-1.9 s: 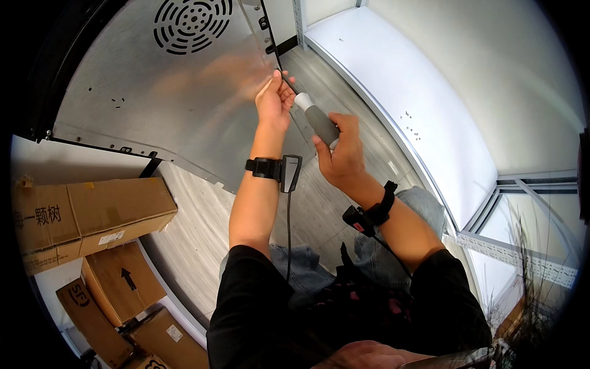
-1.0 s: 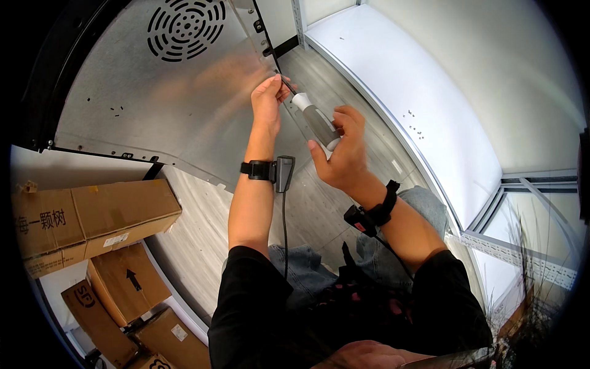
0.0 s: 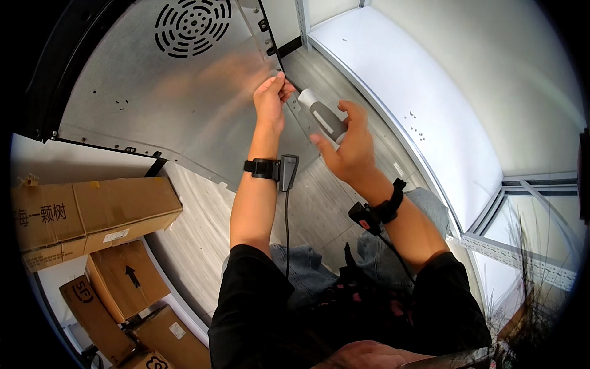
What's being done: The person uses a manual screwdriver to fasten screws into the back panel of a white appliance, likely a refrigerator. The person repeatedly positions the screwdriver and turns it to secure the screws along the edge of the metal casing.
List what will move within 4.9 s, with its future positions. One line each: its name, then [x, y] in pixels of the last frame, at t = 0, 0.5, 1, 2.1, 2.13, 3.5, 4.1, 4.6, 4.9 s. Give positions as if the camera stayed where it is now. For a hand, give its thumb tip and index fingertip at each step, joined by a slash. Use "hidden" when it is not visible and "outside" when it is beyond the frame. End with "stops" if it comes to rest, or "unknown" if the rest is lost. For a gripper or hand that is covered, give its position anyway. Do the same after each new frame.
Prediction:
grey and white screwdriver: [314, 107] [315, 107] [335, 103] [442, 102] [441, 101] [350, 160] [287, 233] [243, 216] [231, 204]
small metal screw: hidden hidden hidden hidden hidden [269, 171] [239, 174] [220, 130] [205, 118]
left hand: [279, 72]/[285, 84] [280, 73]/[287, 81] [281, 76]/[290, 78] [398, 121]/[397, 119] [398, 121]/[397, 119] [264, 174]/[266, 168] [233, 175]/[241, 170] [215, 131]/[227, 129] [200, 123]/[214, 117]
right hand: [318, 133]/[340, 103] [323, 129]/[333, 114] [352, 118]/[358, 107] [451, 115]/[451, 108] [449, 114]/[450, 107] [377, 153]/[366, 145] [327, 254]/[315, 247] [277, 249]/[265, 234] [257, 241]/[248, 224]

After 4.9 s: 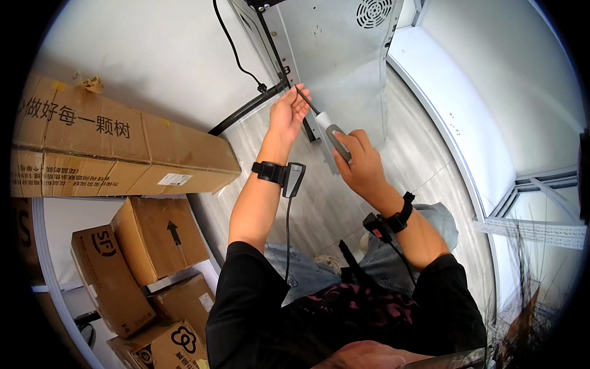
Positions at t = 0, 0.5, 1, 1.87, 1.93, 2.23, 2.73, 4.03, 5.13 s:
left hand: [291, 88]/[301, 86] [292, 84]/[300, 82] [297, 88]/[309, 87] [304, 88]/[315, 95] stops
right hand: [337, 153]/[339, 135] [335, 149]/[341, 132] [332, 151]/[338, 131] [335, 150]/[346, 141] [332, 151]/[346, 139] [334, 148]/[346, 142] [336, 147]/[347, 141] [335, 144]/[347, 138] [340, 136]/[343, 153]

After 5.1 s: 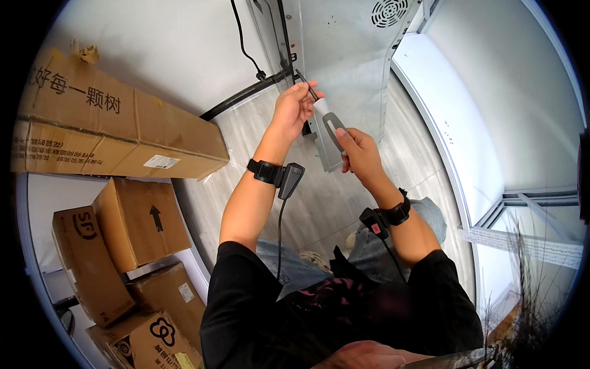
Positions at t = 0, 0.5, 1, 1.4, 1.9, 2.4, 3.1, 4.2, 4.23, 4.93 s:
grey and white screwdriver: [325, 113] [336, 131] [415, 136] [463, 132] [473, 142] [469, 138] [446, 131] [412, 128] [413, 128] [400, 115]
small metal screw: hidden hidden hidden hidden hidden hidden [412, 112] [377, 105] [379, 105] [373, 91]
left hand: [305, 83]/[316, 85] [316, 103]/[326, 105] [387, 126]/[390, 129] [432, 140]/[430, 137] [436, 135]/[435, 130] [435, 136]/[436, 132] [408, 112]/[413, 111] [375, 103]/[377, 104] [376, 102]/[378, 102] [370, 89]/[374, 91]
right hand: [338, 131]/[339, 148] [349, 147]/[348, 147] [422, 146]/[420, 141] [467, 143]/[466, 140] [476, 150]/[475, 148] [471, 147]/[472, 143] [452, 140]/[450, 132] [418, 140]/[420, 132] [419, 140]/[420, 133] [405, 127]/[409, 122]

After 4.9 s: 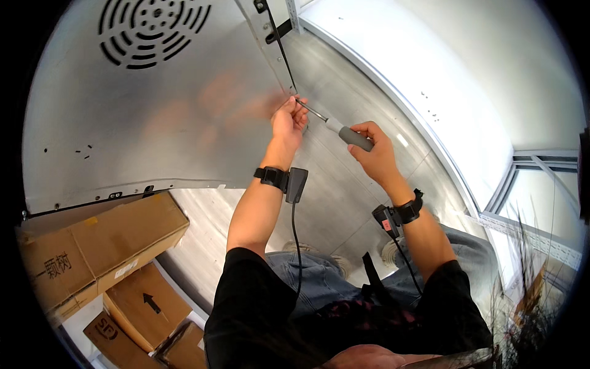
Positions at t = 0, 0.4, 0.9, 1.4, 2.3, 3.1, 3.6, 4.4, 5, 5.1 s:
small metal screw: [296, 100] [293, 96] [290, 88] stops
right hand: [351, 144]/[355, 132] [343, 151]/[347, 138] [340, 152]/[345, 137] [345, 145]/[350, 128] [352, 137]/[366, 124] [349, 141]/[363, 128] [348, 140]/[358, 129] [346, 142]/[365, 128] [356, 132]/[353, 142] [357, 131]/[355, 142]

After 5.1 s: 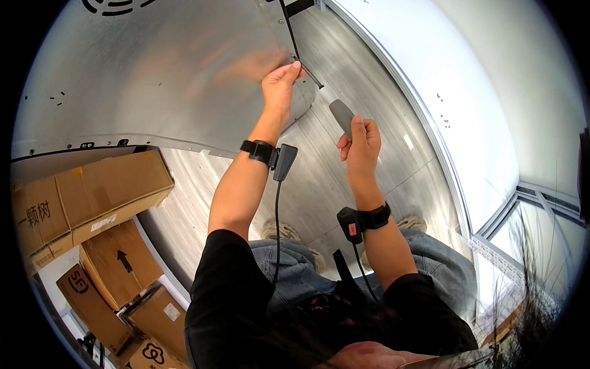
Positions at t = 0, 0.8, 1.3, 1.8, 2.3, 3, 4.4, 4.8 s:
grey and white screwdriver: [332, 101] [421, 130] [442, 170] [440, 165] [381, 128] [303, 141] [252, 191] [225, 197]
small metal screw: hidden hidden hidden hidden [341, 81] [236, 137] [218, 152] [179, 136]
left hand: [297, 63]/[302, 67] [405, 105]/[402, 102] [436, 117]/[434, 112] [429, 106]/[427, 103] [338, 82]/[342, 84] [231, 139]/[227, 135] [214, 151]/[219, 150] [175, 139]/[182, 136]
right hand: [357, 116]/[352, 128] [427, 155]/[423, 146] [441, 191]/[438, 187] [441, 187]/[438, 181] [397, 146]/[396, 137] [334, 146]/[327, 133] [272, 210]/[275, 199] [246, 224]/[248, 213]

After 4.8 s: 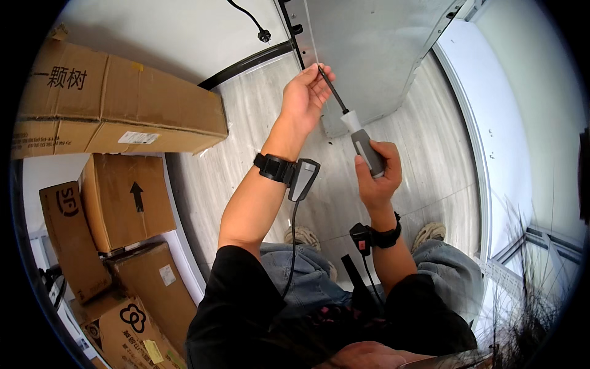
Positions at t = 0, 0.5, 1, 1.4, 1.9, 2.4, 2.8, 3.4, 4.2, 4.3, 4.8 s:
grey and white screwdriver: [353, 126] [339, 117] [337, 114] [343, 110] [339, 110] [333, 112] [333, 111] stops
small metal screw: [318, 65] [305, 54] stops
left hand: [313, 66]/[320, 67] [303, 58]/[311, 56] [302, 56]/[311, 56] [305, 59]/[325, 62] [306, 64]/[326, 71] [305, 64]/[323, 71] [301, 62]/[321, 68] [305, 62]/[323, 67] [301, 60]/[322, 60] stops
right hand: [360, 157]/[373, 145] [344, 151]/[358, 136] [342, 148]/[355, 132] [348, 143]/[362, 127] [341, 151]/[366, 132] [334, 154]/[371, 133] [334, 152]/[371, 131] [333, 153]/[375, 131] [333, 156]/[384, 126] [337, 149]/[385, 124] [334, 149]/[383, 124]

